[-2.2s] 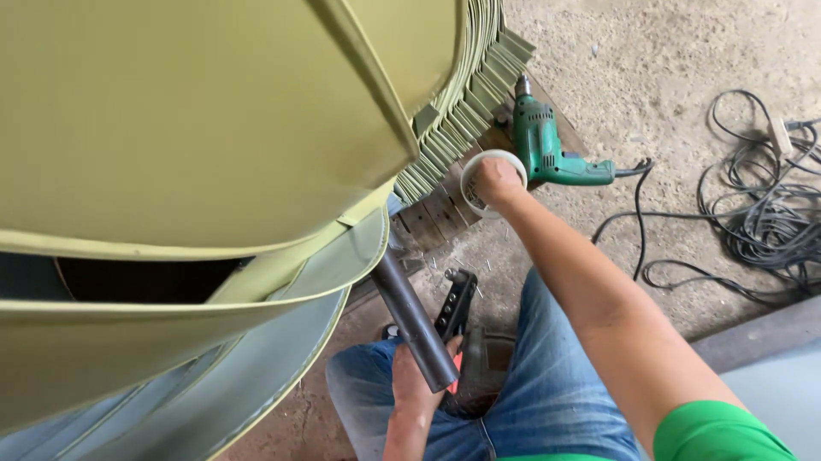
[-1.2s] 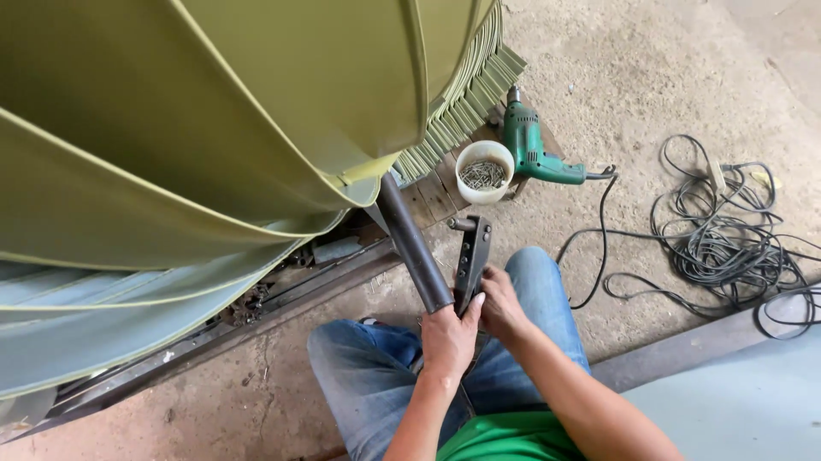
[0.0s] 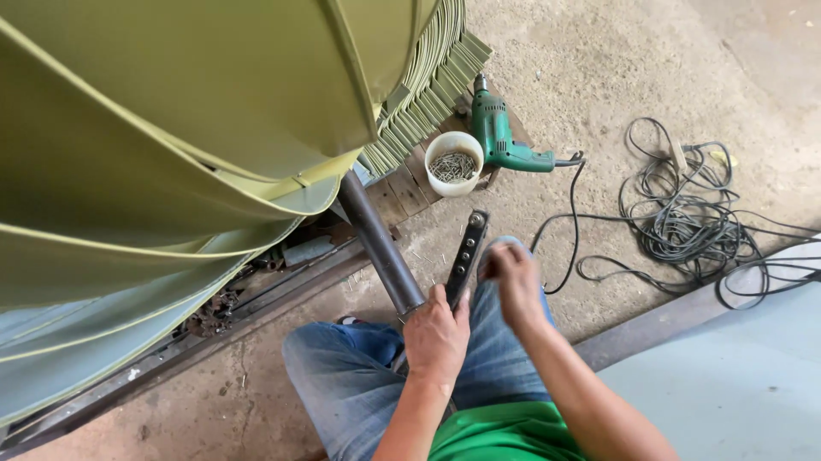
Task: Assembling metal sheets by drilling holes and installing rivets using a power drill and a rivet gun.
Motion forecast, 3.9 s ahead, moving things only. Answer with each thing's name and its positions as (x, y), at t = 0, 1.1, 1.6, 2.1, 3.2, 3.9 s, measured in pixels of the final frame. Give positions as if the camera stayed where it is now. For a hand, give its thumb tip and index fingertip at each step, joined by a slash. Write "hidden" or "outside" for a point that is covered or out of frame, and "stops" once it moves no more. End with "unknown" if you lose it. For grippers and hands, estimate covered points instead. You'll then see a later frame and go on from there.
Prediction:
rivet gun with red handles: (463, 262) (460, 264) (473, 262) (497, 257) hidden (440, 196)
small metal rivet: hidden hidden (463, 203) (437, 197) hidden hidden
left hand: (467, 294)/(447, 302) (460, 297)/(443, 294) (480, 307)/(457, 296) (486, 301)/(488, 306) (89, 318)/(97, 295) (117, 306)/(145, 275)
right hand: (495, 248)/(487, 256) (481, 239)/(481, 191) (499, 268)/(481, 276) (529, 238)/(465, 231) (391, 165)/(372, 143) (355, 159)/(335, 152)

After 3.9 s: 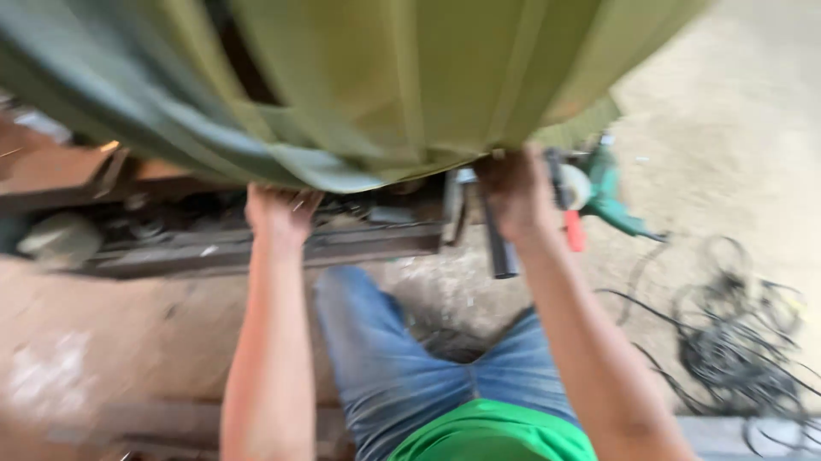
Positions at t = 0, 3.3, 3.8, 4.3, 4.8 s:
olive curved-blade turbine ventilator: (353, 83) hidden (355, 77) (324, 95) (321, 115)
left hand: (260, 170)/(287, 159) (266, 184)/(287, 190) (242, 156)/(276, 133) (269, 189)/(277, 158) (374, 206)/(374, 193)

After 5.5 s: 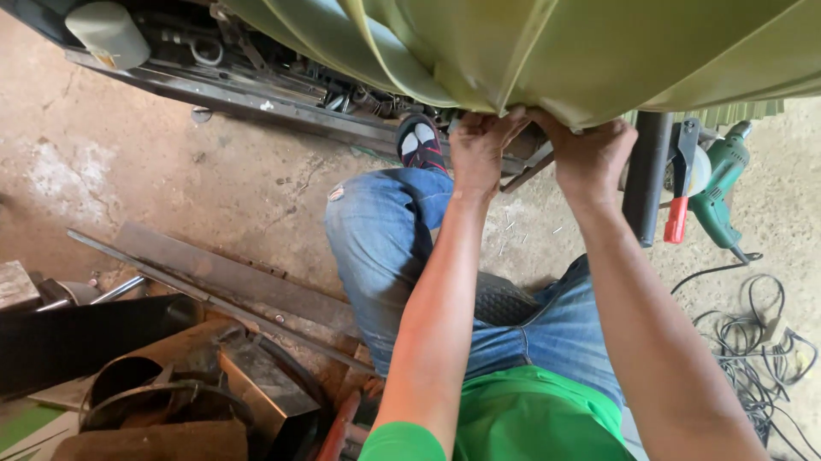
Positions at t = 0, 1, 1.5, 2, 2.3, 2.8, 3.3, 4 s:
olive curved-blade turbine ventilator: (526, 51) (562, 95) (442, 54) (435, 33) (443, 25) (433, 32) (448, 24) (436, 31)
left hand: (515, 115)/(508, 99) (526, 118)/(528, 109) (511, 112)/(502, 105) (492, 115)/(480, 93) (469, 123)/(469, 106) (501, 136)/(482, 103) (501, 137)/(490, 110) (510, 137)/(504, 119)
right hand: (535, 116)/(553, 101) (551, 120)/(574, 109) (546, 203)/(558, 199) (612, 202)/(618, 201) (550, 142)/(564, 125) (532, 147)/(552, 134) (536, 152)/(555, 136) (547, 152)/(582, 131)

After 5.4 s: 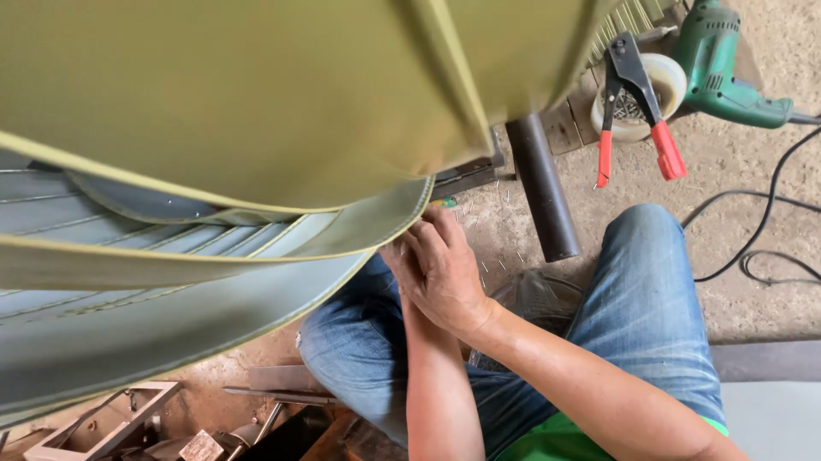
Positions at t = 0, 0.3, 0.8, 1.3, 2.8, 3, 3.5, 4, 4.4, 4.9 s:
green power drill: (708, 59) (708, 59) (708, 59) (708, 59) (706, 70) (707, 64) (756, 46) outside (616, 342) (554, 306)
olive curved-blade turbine ventilator: (244, 160) (244, 149) (229, 132) (207, 135) (303, 147) (311, 155) (290, 167) (251, 176) (230, 163) (239, 174)
left hand: (387, 188)/(381, 175) (386, 191)/(380, 179) (381, 193)/(368, 178) (387, 195)/(377, 179) (367, 232)/(359, 198) (373, 223)/(365, 201) (375, 224)/(358, 190) (377, 206)/(365, 192) (418, 172)/(404, 146) (417, 173)/(388, 149)
right hand: (398, 250)/(400, 221) (429, 231)/(440, 184) (425, 239)/(444, 185) (426, 239)/(435, 197) (692, 138)/(742, 61) (686, 133)/(732, 56) (747, 104)/(779, 60) outside (617, 430)/(690, 374) (546, 373)/(596, 316)

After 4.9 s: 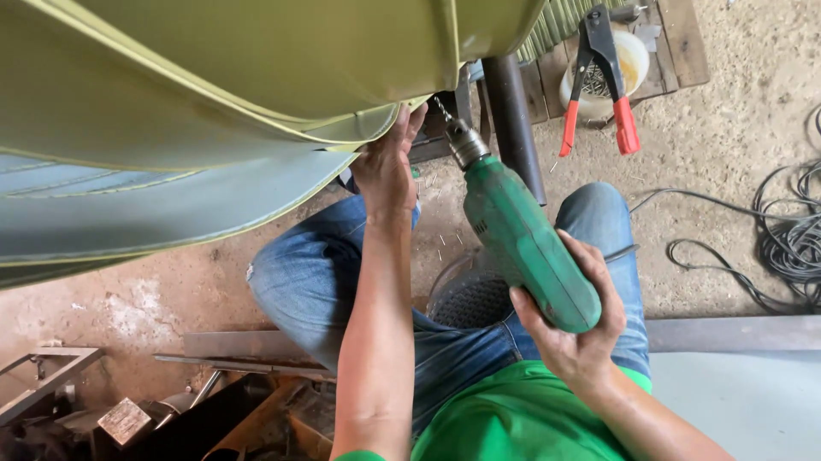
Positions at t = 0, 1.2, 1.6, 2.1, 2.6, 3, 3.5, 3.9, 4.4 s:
green power drill: (523, 237) (509, 221) (511, 211) (495, 224) (467, 238) (474, 240) (487, 241) (485, 238) (478, 240)
olive curved-blade turbine ventilator: (224, 102) (230, 109) (236, 111) (225, 96) (240, 46) (206, 72) (215, 96) (210, 101) (216, 96)
left hand: (401, 116)/(373, 93) (389, 119)/(367, 92) (376, 133)/(350, 112) (363, 138)/(342, 116) (385, 135)/(349, 109) (391, 138)/(349, 117) (392, 139)/(347, 119) stops
right hand: (516, 290)/(560, 236) (486, 280)/(531, 228) (480, 279)/(522, 224) (476, 279)/(518, 228) (477, 292)/(518, 227) (477, 294)/(510, 229) (485, 290)/(519, 229) (480, 286)/(516, 229) (475, 289)/(511, 232)

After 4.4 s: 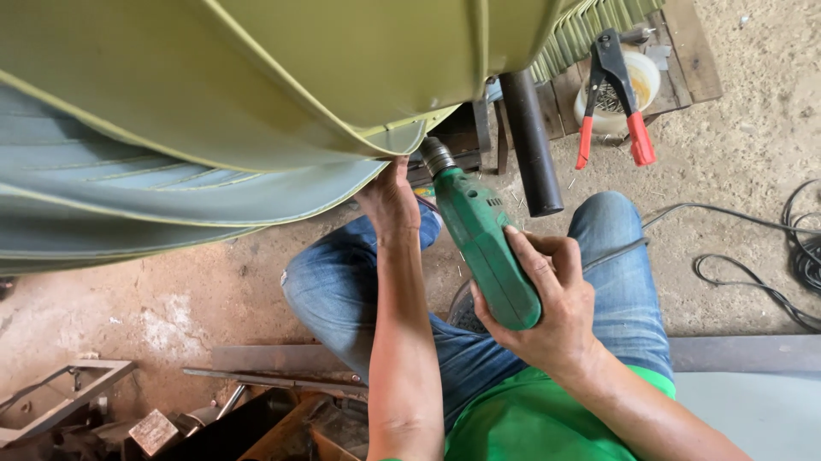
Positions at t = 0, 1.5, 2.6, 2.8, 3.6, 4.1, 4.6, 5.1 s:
green power drill: (485, 241) (550, 213) (548, 210) (546, 213) (536, 231) (527, 228) (527, 219) (515, 203)
olive curved-blade turbine ventilator: (237, 109) (244, 89) (248, 90) (248, 89) (248, 97) (241, 105) (245, 99) (240, 96)
left hand: (398, 147)/(354, 131) (439, 127)/(398, 107) (435, 126)/(400, 109) (436, 124)/(401, 109) (429, 138)/(402, 120) (425, 131)/(404, 126) (425, 132)/(408, 128) (424, 129)/(416, 138)
right hand: (480, 286)/(513, 227) (542, 265)/(581, 213) (537, 261)/(580, 205) (536, 263)/(576, 211) (525, 280)/(566, 223) (520, 266)/(556, 215) (520, 260)/(557, 208) (504, 247)/(546, 193)

